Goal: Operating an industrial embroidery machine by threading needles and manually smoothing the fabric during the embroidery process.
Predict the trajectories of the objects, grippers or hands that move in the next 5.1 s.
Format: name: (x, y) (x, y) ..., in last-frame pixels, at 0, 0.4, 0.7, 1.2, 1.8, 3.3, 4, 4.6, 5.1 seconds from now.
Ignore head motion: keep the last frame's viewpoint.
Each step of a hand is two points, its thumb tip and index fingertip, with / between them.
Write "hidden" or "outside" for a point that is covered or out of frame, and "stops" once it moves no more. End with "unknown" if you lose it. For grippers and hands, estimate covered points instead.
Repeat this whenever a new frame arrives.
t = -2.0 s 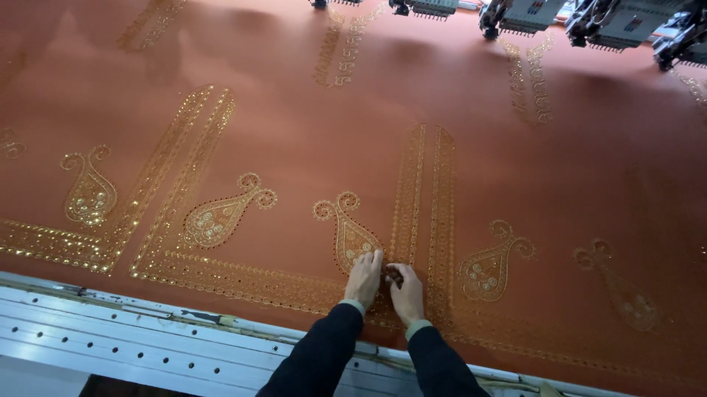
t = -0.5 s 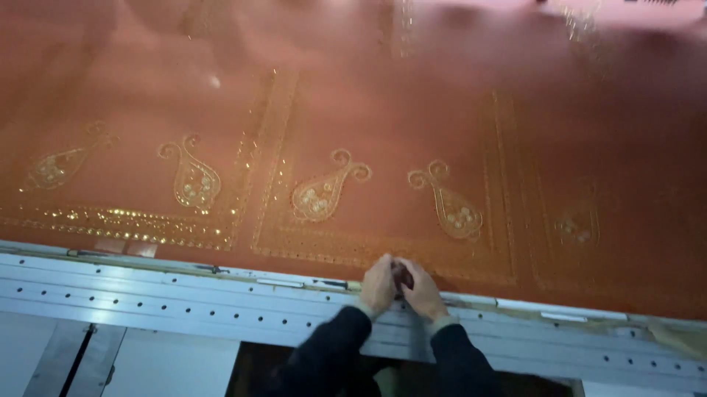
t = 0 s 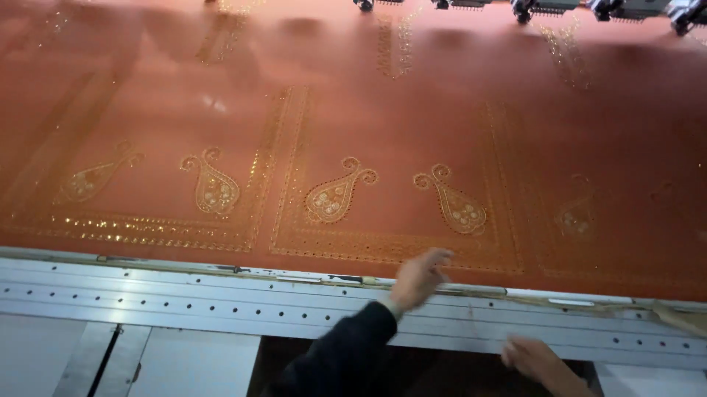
left hand: (441, 276)/(445, 257) (360, 175)/(361, 178) (368, 187)/(371, 185) (363, 183)/(366, 170) (372, 188)/(376, 173) (322, 213)/(321, 211) (332, 221)/(335, 212) (293, 189)/(291, 192) (315, 200)/(312, 196)

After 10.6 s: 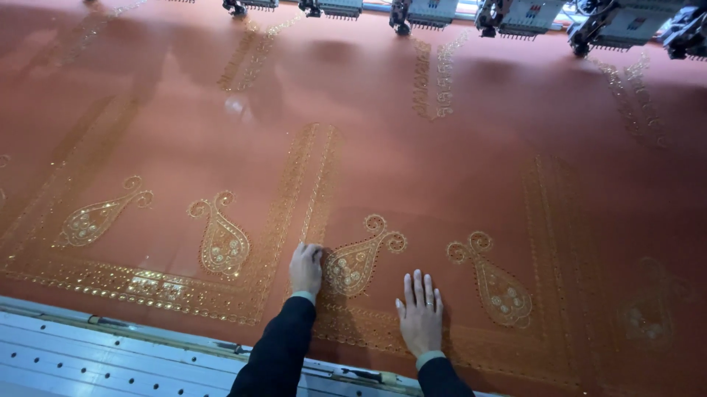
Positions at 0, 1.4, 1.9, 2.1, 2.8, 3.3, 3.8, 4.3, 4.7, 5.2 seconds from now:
left hand: (319, 254)/(323, 250) (328, 258)/(322, 252) (322, 255)/(324, 254) (318, 261)/(326, 276) (356, 267)/(355, 264) (356, 267)/(355, 265) (360, 260)/(356, 261) (356, 273)/(358, 268) (351, 279)/(354, 275) (337, 275)/(339, 271)
right hand: (398, 302)/(409, 276) (397, 301)/(408, 274) (373, 298)/(380, 270) (367, 297)/(374, 269) (380, 306)/(372, 281) (379, 306)/(373, 279) (375, 305)/(374, 279) stops

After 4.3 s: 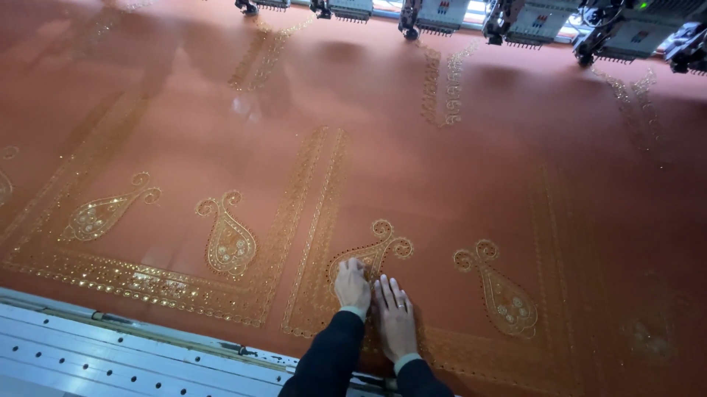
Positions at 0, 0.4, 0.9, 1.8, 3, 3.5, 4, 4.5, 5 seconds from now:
left hand: (359, 272)/(361, 267) (353, 277)/(356, 274) (340, 274)/(342, 270) (347, 267)/(349, 264) (345, 271)/(344, 268) (351, 263)/(348, 264) (345, 283)/(347, 289) (373, 297)/(380, 283) (329, 279)/(339, 269)
right hand: (377, 306)/(376, 279) (373, 306)/(376, 281) (373, 305)/(375, 280) (375, 310)/(375, 285) (373, 298)/(379, 275) (374, 308)/(377, 287) (380, 302)/(385, 284) (401, 290)/(399, 277) (381, 308)/(378, 297)

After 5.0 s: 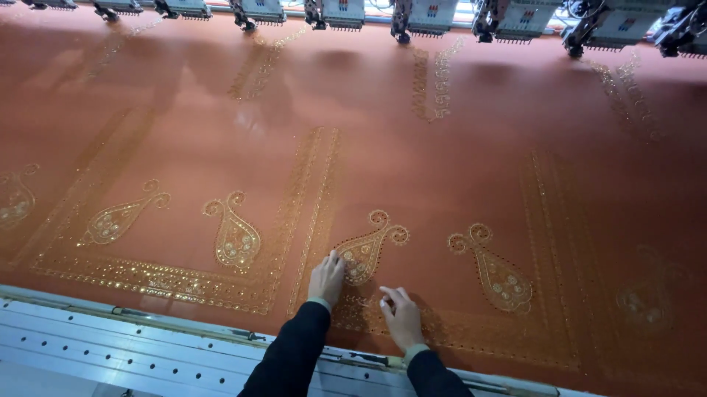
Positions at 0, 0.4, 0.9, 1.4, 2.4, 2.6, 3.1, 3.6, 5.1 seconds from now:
left hand: (334, 275)/(342, 265) (344, 266)/(339, 264) (339, 279)/(336, 282) (345, 284)/(340, 285) (368, 285)/(374, 280) (373, 285)/(379, 272) (365, 274)/(365, 273) (364, 287)/(364, 285) (363, 282)/(365, 282)
right hand: (384, 300)/(381, 290) (383, 299)/(379, 288) (381, 293)/(377, 276) (379, 297)/(376, 278) (406, 305)/(396, 306) (405, 305)/(396, 306) (405, 306)/(394, 305) (401, 304)/(391, 305) (391, 303)/(390, 282)

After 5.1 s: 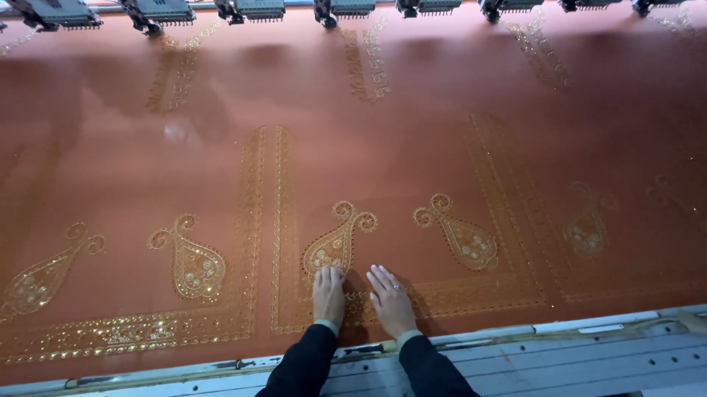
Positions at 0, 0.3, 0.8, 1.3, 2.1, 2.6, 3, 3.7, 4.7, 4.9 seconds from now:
left hand: (339, 280)/(341, 280) (330, 275)/(334, 277) (338, 279)/(338, 278) (335, 277)/(336, 276) (342, 274)/(345, 270) (317, 290)/(322, 277) (404, 279)/(402, 277) (461, 278)/(464, 262) (461, 272)/(466, 269) (461, 270)/(465, 266)
right hand: (371, 294)/(366, 273) (370, 296)/(365, 274) (369, 296)/(365, 274) (367, 296)/(363, 273) (367, 298)/(361, 274) (362, 296)/(359, 270) (429, 270)/(426, 255) (496, 260)/(485, 251) (482, 259)/(477, 254) (483, 258)/(476, 252)

